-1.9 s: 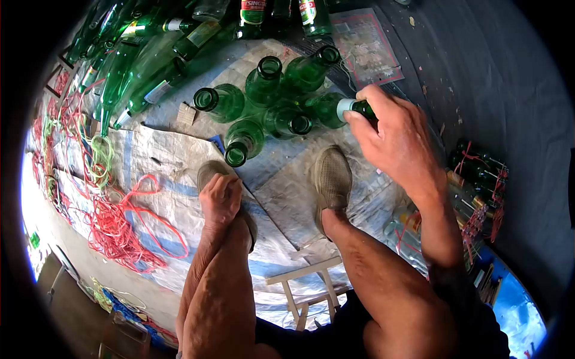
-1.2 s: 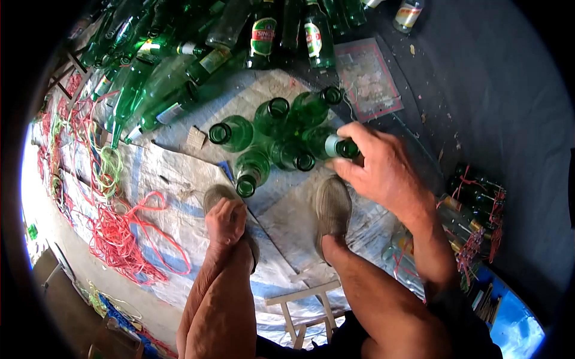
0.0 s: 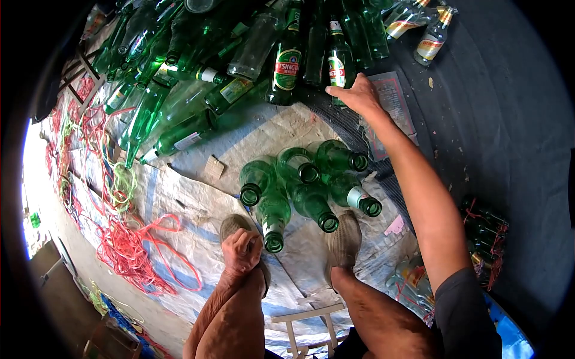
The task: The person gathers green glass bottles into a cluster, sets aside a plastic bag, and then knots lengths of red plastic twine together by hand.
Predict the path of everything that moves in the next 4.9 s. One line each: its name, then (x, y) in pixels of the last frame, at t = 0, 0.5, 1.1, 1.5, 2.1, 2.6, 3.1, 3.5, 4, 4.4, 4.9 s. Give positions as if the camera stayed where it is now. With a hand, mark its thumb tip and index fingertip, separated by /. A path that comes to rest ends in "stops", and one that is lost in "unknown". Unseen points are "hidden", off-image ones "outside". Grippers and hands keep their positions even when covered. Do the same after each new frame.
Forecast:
green Tsingtao bottle with white neck label: (340, 65) (353, 82) (398, 212) (321, 254) (285, 248) stops
right hand: (328, 90)/(355, 83) (352, 102)/(354, 103) (377, 246)/(378, 218) (313, 267)/(307, 239) (287, 240)/(283, 219) (285, 231)/(284, 215) (288, 234)/(286, 216) (289, 230)/(288, 211) (303, 236)/(299, 219) (376, 185)/(376, 185) (332, 67)/(339, 67)

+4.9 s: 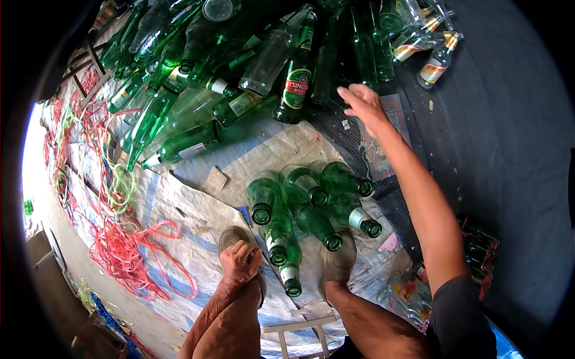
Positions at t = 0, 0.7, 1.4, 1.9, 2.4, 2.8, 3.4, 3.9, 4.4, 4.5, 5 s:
plain green glass bottle: (326, 68) (332, 76) (355, 99) (407, 177) (356, 256) (324, 253) (318, 254) (322, 253) stops
right hand: (340, 89)/(346, 88) (325, 83)/(333, 84) (352, 112)/(355, 110) (407, 192)/(403, 176) (335, 267)/(341, 248) (318, 248)/(324, 229) (310, 243)/(314, 224) (312, 242)/(320, 222) (312, 243)/(318, 220) (311, 241)/(317, 218) (322, 238)/(321, 221)

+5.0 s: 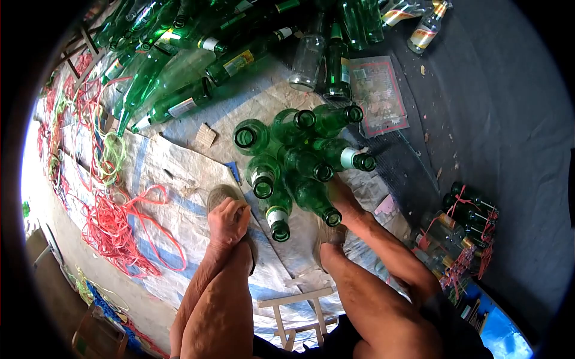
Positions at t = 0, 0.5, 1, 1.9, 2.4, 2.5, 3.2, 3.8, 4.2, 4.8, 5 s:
clear glass bottle: (308, 59) (308, 59) (311, 59) (311, 61) (380, 65) (399, 59) (414, 36) stops
right hand: (315, 192)/(312, 174) (366, 94)/(364, 94) (299, 68)/(321, 71) (306, 51)/(311, 62) (376, 75)/(377, 63) (389, 71)/(396, 60) (397, 39)/(415, 38) (394, 33)/(411, 34) (375, 47)/(385, 52) (323, 62)/(332, 68) (336, 70)/(344, 70)

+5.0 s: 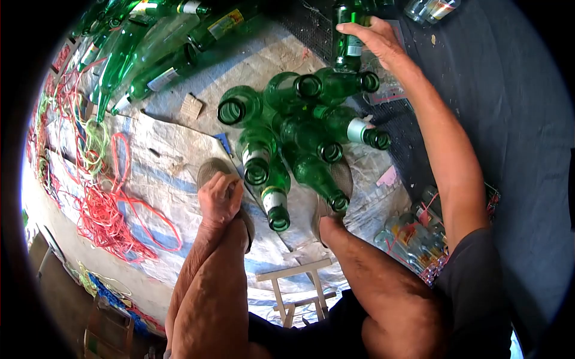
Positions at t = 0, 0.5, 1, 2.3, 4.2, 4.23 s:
green Tsingtao bottle with green neck foil: (349, 36) (415, 111) (378, 160) (355, 168) stops
right hand: (341, 29)/(349, 30) (397, 117)/(402, 105) (354, 166)/(369, 141) (331, 166)/(340, 138) (352, 0)/outside (352, 1)/outside

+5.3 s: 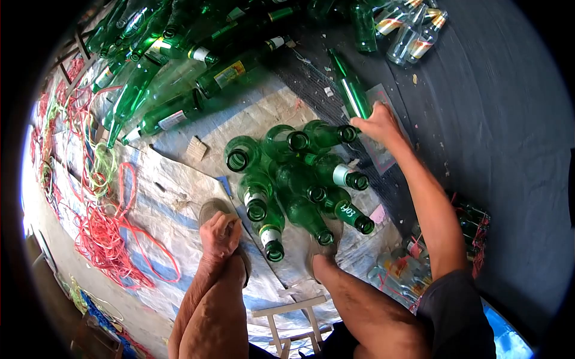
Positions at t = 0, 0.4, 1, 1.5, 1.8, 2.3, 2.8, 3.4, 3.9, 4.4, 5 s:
plain green glass bottle: (351, 90) (366, 158) (385, 170) (387, 204) stops
clear plastic bag with red print: (378, 139) (378, 139) (378, 139) (378, 139) (378, 139) (378, 139) (386, 131) (486, 294) outside outside outside
left hand: (237, 222)/(235, 219) (238, 222)/(237, 219) (239, 221)/(239, 219) (240, 222)/(241, 220) (241, 223)/(241, 220) (242, 224)/(240, 220) (242, 223)/(241, 222) (192, 275)/(192, 263) unknown
right hand: (357, 122)/(373, 112) (366, 194)/(376, 176) (373, 180)/(387, 166) (373, 210)/(394, 194) (369, 215)/(391, 197) (396, 176)/(403, 171) (406, 148)/(407, 148) (487, 261)/(488, 257) (491, 345)/(496, 342) outside (447, 358)/(448, 353)

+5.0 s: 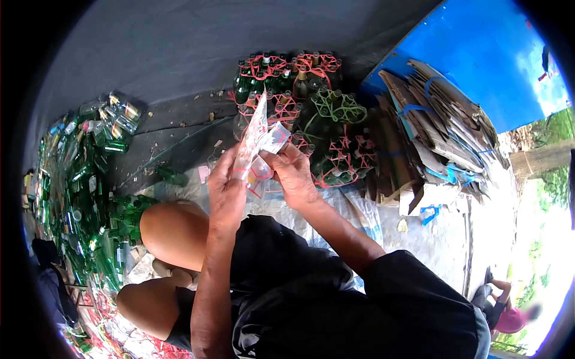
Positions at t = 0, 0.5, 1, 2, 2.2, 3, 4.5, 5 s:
clear plastic bag with red print: (257, 142) (260, 146) (268, 145) (431, 109) (432, 120) (426, 131) (428, 162) (424, 156)
left hand: (246, 162)/(246, 143) (264, 169)/(254, 148) (256, 166)/(253, 152) (266, 185)/(262, 171) (266, 185)/(263, 173) (270, 186)/(266, 175) (273, 196)/(270, 185) (275, 198)/(271, 186)
right hand: (264, 152)/(265, 148) (263, 159)/(267, 153) (276, 157)/(272, 150) (441, 132)/(443, 123) (441, 138)/(441, 130) (435, 150)/(437, 144) (438, 163)/(441, 160) (437, 170)/(443, 153)

